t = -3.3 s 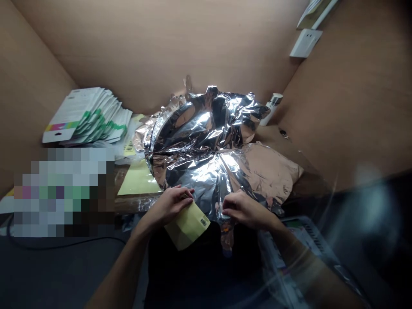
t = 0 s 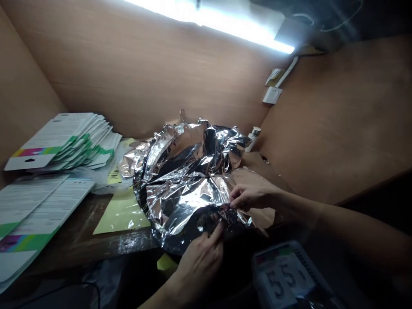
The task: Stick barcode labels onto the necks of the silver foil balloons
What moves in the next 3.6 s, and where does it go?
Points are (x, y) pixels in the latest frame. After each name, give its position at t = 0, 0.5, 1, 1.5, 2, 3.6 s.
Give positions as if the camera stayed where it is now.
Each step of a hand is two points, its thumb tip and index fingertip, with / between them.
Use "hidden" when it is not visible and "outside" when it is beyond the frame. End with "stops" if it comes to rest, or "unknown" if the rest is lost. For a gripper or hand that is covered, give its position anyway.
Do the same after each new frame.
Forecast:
yellow barcode label sheet: (167, 264) (183, 267) (204, 270) (205, 247) (190, 276) outside
silver foil balloon: (203, 206) (187, 150) (180, 148) (196, 150) stops
right hand: (232, 210)/(236, 210) (196, 130)/(198, 128) (192, 140)/(192, 144) (226, 230)/(216, 224) (235, 239)/(233, 239) (240, 246)/(244, 254)

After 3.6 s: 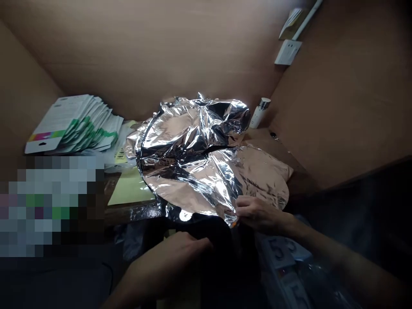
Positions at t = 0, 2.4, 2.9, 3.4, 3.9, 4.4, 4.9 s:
yellow barcode label sheet: (183, 279) (189, 219) (197, 225) (197, 227) (187, 220) (185, 225) (177, 231)
silver foil balloon: (212, 184) (200, 121) (197, 129) stops
left hand: (203, 255)/(211, 261) (189, 201)/(193, 186) (196, 194)/(195, 193) (197, 194)/(202, 196) (180, 192)/(185, 197) (193, 190)/(196, 181) (194, 192)/(195, 193)
right hand: (237, 217)/(241, 224) (232, 121)/(236, 117) (205, 203)/(194, 201) (207, 205)/(197, 198) (213, 198)/(214, 201) (236, 193)/(238, 195) (223, 204)/(230, 201)

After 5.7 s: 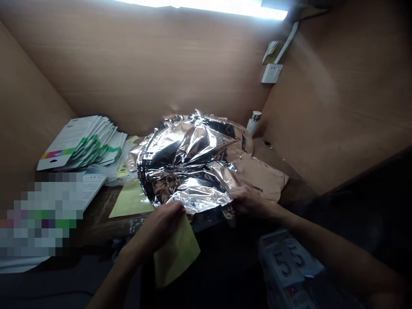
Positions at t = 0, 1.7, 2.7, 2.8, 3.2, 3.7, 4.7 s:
yellow barcode label sheet: (175, 251) (169, 249) (192, 227) (190, 227) (191, 242) (193, 243) (192, 246)
silver foil balloon: (203, 185) (192, 139) stops
silver foil balloon: hidden (185, 193) (193, 183) stops
left hand: (184, 210)/(186, 217) (173, 214)/(175, 205) (184, 217)/(173, 190) (183, 216)/(167, 188) (182, 226)/(176, 193) (181, 227)/(178, 196) (180, 231)/(179, 211)
right hand: (231, 205)/(237, 209) (203, 182)/(211, 180) (199, 211)/(194, 200) (197, 208)/(194, 201) (192, 214)/(188, 222) (192, 215)/(191, 223) (187, 208)/(188, 215)

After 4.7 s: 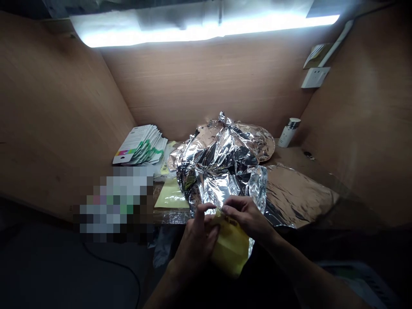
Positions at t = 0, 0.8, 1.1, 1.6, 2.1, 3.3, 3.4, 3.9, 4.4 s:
yellow barcode label sheet: (229, 245) (230, 243) (217, 253) (213, 242) (223, 241) (230, 255) (230, 255) (229, 254) (241, 267)
silver foil balloon: (229, 187) (229, 187) (229, 187) (228, 189) (231, 191) (235, 189) (236, 188) (233, 188) (239, 192)
left hand: (217, 228)/(216, 210) (217, 229)/(226, 221) (207, 237)/(217, 239) (218, 213)/(224, 217) (214, 220)/(233, 218) (258, 232)/(240, 192) (258, 233)/(240, 192) (258, 232)/(240, 192) (259, 244)/(247, 210)
right hand: (224, 208)/(224, 214) (230, 205)/(231, 207) (249, 222)/(251, 226) (266, 178)/(268, 179) (268, 196)/(274, 199) (254, 211)/(257, 216) (252, 212)/(256, 217) (252, 216)/(260, 213) (285, 198)/(285, 205)

